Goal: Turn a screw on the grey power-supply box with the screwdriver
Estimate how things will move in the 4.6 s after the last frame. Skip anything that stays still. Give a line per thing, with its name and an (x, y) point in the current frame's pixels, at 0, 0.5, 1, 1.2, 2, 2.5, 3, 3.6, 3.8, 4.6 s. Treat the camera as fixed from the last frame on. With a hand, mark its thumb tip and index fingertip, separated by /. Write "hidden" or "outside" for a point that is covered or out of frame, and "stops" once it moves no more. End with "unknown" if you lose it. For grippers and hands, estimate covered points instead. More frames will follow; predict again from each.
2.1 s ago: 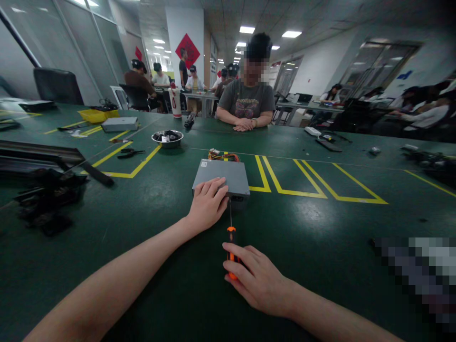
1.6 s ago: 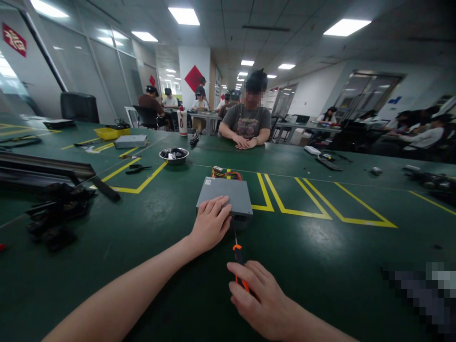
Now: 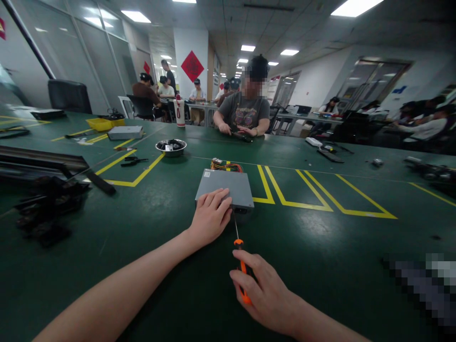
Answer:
right hand: (243, 279)/(234, 273) (244, 286)/(233, 277) (240, 287)/(233, 278) (241, 286)/(235, 279) (246, 278)/(235, 275) (245, 279)/(237, 280) (243, 280)/(235, 281) (245, 281)/(240, 280) (248, 282)/(238, 282) (242, 285)/(234, 283)

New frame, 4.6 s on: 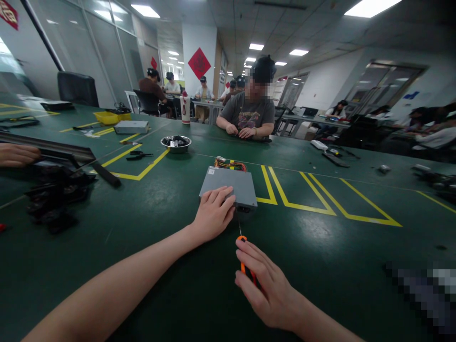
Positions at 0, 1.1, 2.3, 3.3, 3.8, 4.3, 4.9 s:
orange and black screwdriver: (242, 239) (241, 245) (245, 243) (265, 245) (265, 244) (262, 246) (259, 246)
right hand: (243, 280)/(235, 278) (244, 276)/(237, 274) (244, 284)/(238, 283) (269, 283)/(261, 284) (269, 281)/(261, 284) (265, 287)/(256, 289) (257, 287)/(250, 279)

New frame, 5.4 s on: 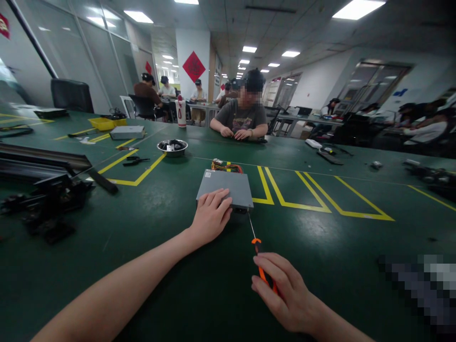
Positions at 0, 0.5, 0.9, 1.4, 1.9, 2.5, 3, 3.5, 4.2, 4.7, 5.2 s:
orange and black screwdriver: (257, 246) (255, 246) (256, 245) (257, 246) (257, 246) (258, 245) (259, 243) (254, 245) (243, 247) (241, 245) (235, 245)
right hand: (262, 284)/(252, 282) (261, 284)/(251, 285) (262, 281)/(252, 283) (266, 283)/(255, 284) (267, 285)/(255, 287) (264, 282)/(252, 285) (268, 278)/(255, 273) (256, 279)/(249, 282) (247, 279)/(241, 287) (244, 277)/(237, 283) (234, 287)/(230, 288)

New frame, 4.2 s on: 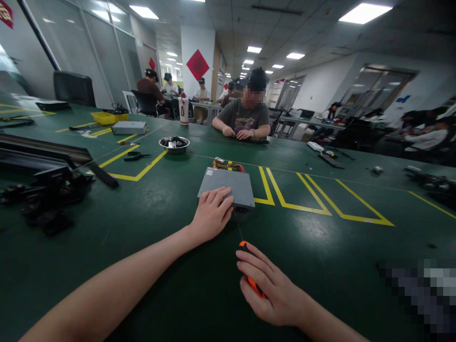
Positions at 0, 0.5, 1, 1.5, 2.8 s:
right hand: (247, 278)/(241, 286) (243, 276)/(237, 281) (233, 285)/(229, 286) (240, 282)/(230, 281) (242, 279)/(235, 280)

